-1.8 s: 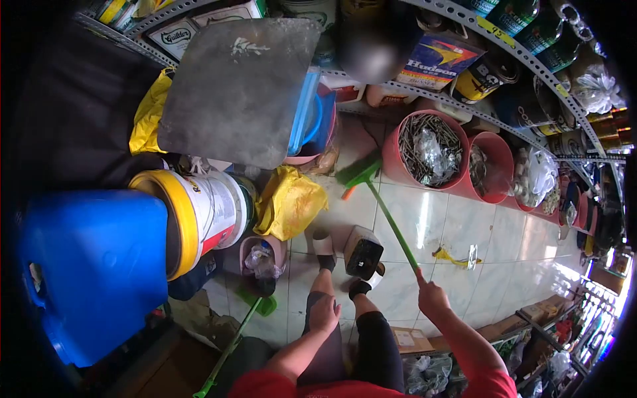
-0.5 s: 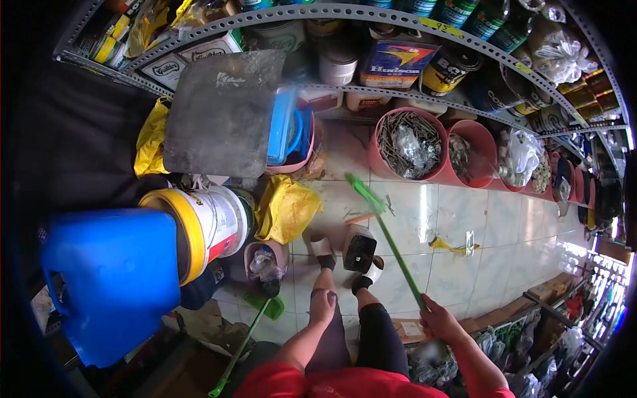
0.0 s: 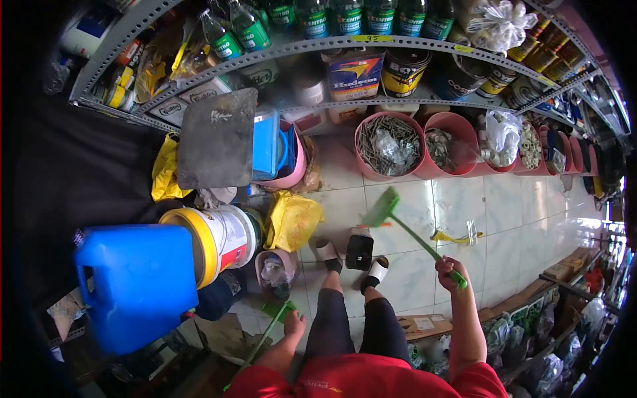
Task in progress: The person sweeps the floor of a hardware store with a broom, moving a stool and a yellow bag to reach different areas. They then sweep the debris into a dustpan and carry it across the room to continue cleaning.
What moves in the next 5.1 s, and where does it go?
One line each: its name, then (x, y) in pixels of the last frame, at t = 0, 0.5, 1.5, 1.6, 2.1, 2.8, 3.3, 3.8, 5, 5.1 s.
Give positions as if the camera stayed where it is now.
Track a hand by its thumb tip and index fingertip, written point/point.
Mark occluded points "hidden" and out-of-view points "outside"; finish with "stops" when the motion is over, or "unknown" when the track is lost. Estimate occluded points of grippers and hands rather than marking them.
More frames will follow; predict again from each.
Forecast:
green broom: (410, 233) (398, 239) (465, 245) (464, 253) (423, 292) (447, 319) (415, 306) (422, 315) (501, 315) (501, 312)
orange stick: (376, 225) (434, 253) stops
left hand: (304, 315)/(297, 311) (304, 331)/(298, 329) (298, 351)/(294, 350) (295, 347)/(291, 346) (267, 331)/(266, 328) (257, 316)/(258, 315) (249, 325)/(251, 327) (251, 316)/(253, 314) (363, 299)/(355, 292) (350, 292)/(342, 288)
right hand: (444, 256)/(445, 260) (427, 254)/(431, 259) (481, 265)/(482, 268) (474, 274)/(473, 279) (432, 311)/(430, 314) (427, 335)/(427, 338) (401, 323)/(402, 325) (406, 339)/(407, 339) (482, 346)/(484, 340) (485, 344)/(486, 338)

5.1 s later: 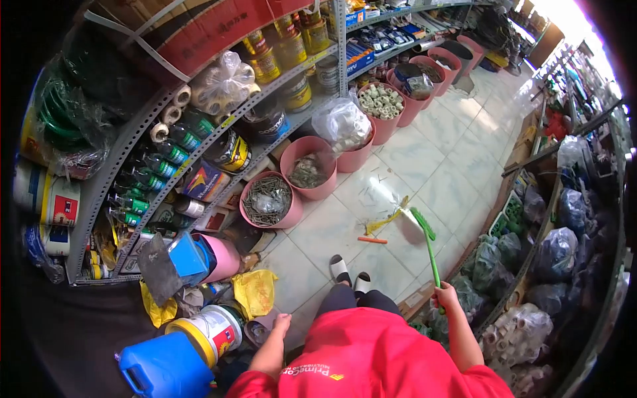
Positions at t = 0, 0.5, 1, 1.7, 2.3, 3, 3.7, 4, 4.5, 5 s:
green broom: (431, 254) (423, 187) (406, 163) (384, 186) (435, 192) (416, 203) (372, 233) (339, 220) (379, 259) (323, 297)
yellow plastic strip: (388, 218) (388, 218) (388, 218) (388, 218) (388, 218) (388, 218) (382, 223) (377, 231) stops
left hand: (291, 316)/(288, 317) (308, 287)/(306, 288) (328, 333)/(328, 336) (319, 316)/(318, 317) (309, 317)/(308, 319) (293, 306)/(292, 308) (286, 312)/(285, 313) (292, 330)/(293, 332) (312, 376)/(313, 377) outside
right hand: (435, 289)/(437, 283) (437, 227)/(439, 222) (413, 189)/(412, 186) (409, 218)/(407, 208) (447, 224)/(446, 228) (440, 235)/(438, 231) (407, 267)/(402, 254) (377, 247)/(368, 235) (428, 280)/(419, 268) (373, 325)/(369, 309)

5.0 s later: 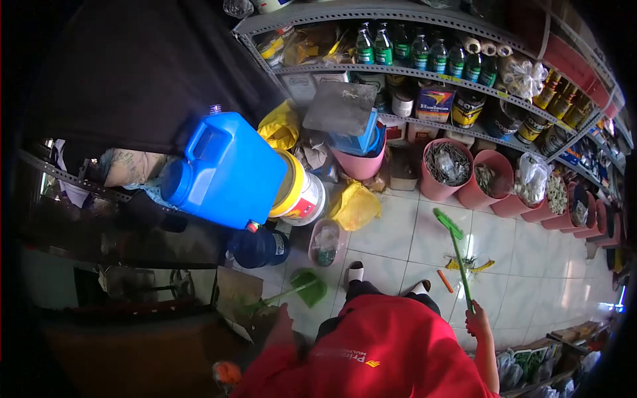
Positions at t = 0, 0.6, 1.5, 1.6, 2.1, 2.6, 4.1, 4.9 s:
green broom: (460, 261) (429, 269) (505, 328) (504, 330) (498, 331) (477, 330) (434, 323) (417, 334)
green long-handled dustpan: (301, 289) (299, 285) (372, 275) (388, 266) (426, 238) (425, 234) (423, 247) (333, 245)
orange stick: (446, 281) (446, 281) (446, 281) (446, 281) (446, 281) (446, 281) (446, 261) (306, 281)
left hand: (282, 300)/(287, 308) (260, 282)/(259, 282) (411, 287)/(410, 276) (422, 282)/(425, 271) (442, 238)/(446, 233) (438, 226)/(443, 216) (440, 245)/(438, 241) (213, 247)/(221, 232)
right hand: (469, 314)/(473, 301) (424, 317)/(431, 309) (483, 350)/(484, 348) (483, 351)/(485, 349) (474, 352)/(477, 351) (450, 349)/(451, 351) (406, 361)/(415, 357) (400, 357)/(402, 355)

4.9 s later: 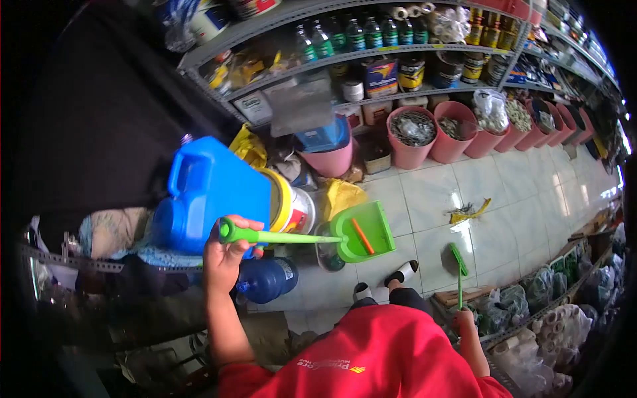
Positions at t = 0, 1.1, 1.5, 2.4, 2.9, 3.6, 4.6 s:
green broom: (460, 284) (451, 295) (458, 292) (499, 247) (511, 216) (474, 209) (467, 204)
green long-handled dustpan: (343, 237) (279, 282) (314, 306) (461, 192) (479, 173) (474, 171) (462, 172)
orange stick: (362, 236) (336, 240) (329, 241) stops
yellow plastic strip: (470, 213) (470, 213) (470, 213) (470, 213) (470, 213) (453, 228) hidden
left hand: (246, 242)/(247, 227) (379, 236)/(368, 216) (400, 218)/(389, 193) (458, 185)/(455, 176) (477, 179)/(474, 169) (477, 177)/(474, 166) (459, 176)/(462, 167)
right hand: (456, 312)/(457, 309) (449, 323)/(451, 320) (456, 313)/(455, 314) (485, 272)/(488, 270) (499, 235)/(499, 236) (477, 244)/(476, 244) (464, 235)/(463, 235)

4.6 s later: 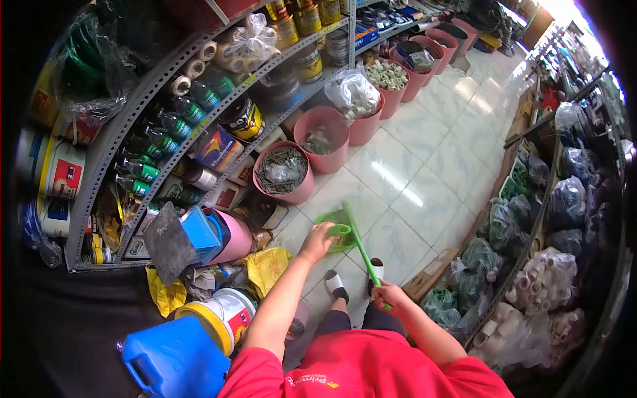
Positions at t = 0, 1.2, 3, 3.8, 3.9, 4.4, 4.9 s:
green broom: (363, 253) (424, 217) (379, 202) (327, 247) (330, 267) (367, 202) (350, 284)
green long-handled dustpan: (336, 232) (324, 235) (303, 256) (299, 279) (299, 284) (301, 291) (299, 307)
yellow plastic strip: hidden (342, 237) (325, 245) (318, 256) (321, 261) (322, 262) (322, 276)
left hand: (336, 238)/(334, 226) (302, 248)/(296, 241) (286, 277)/(281, 274) (299, 310)/(294, 310) (300, 310)/(295, 310) (286, 329)/(286, 321) (288, 325)/(295, 324)
right hand: (376, 288)/(375, 287) (430, 252)/(429, 250) (386, 239)/(387, 236) (357, 276)/(356, 266) (366, 290)/(363, 280) (384, 230)/(387, 231) (389, 306)/(386, 298)

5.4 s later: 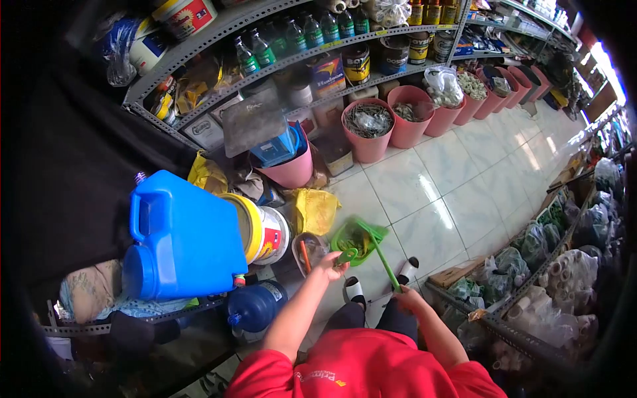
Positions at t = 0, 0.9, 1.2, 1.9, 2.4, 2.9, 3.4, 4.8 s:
green broom: (383, 259) (448, 278) (419, 275) (443, 182) (426, 160) (432, 147) (452, 142) (454, 151)
green long-handled dustpan: (353, 245) (312, 334) (274, 335) (289, 301) (306, 296) (347, 263) (343, 262) (367, 262)
yellow plastic strip: (360, 246) (342, 322) (295, 329) (298, 278) (317, 276) (344, 256) (336, 250) hidden
left hand: (342, 252)/(345, 254) (269, 379)/(280, 382) (242, 380)/(253, 383) (289, 372)/(302, 366) (362, 331)/(364, 325) (435, 242)/(421, 255) (446, 240)/(440, 245) (457, 237)/(450, 244)
right hand: (396, 295)/(397, 287) (452, 291)/(452, 290) (436, 265)/(429, 262) (445, 167)/(441, 170) (436, 155)/(433, 159) (452, 128)/(449, 135) (466, 131)/(464, 137) (470, 134)/(466, 140)

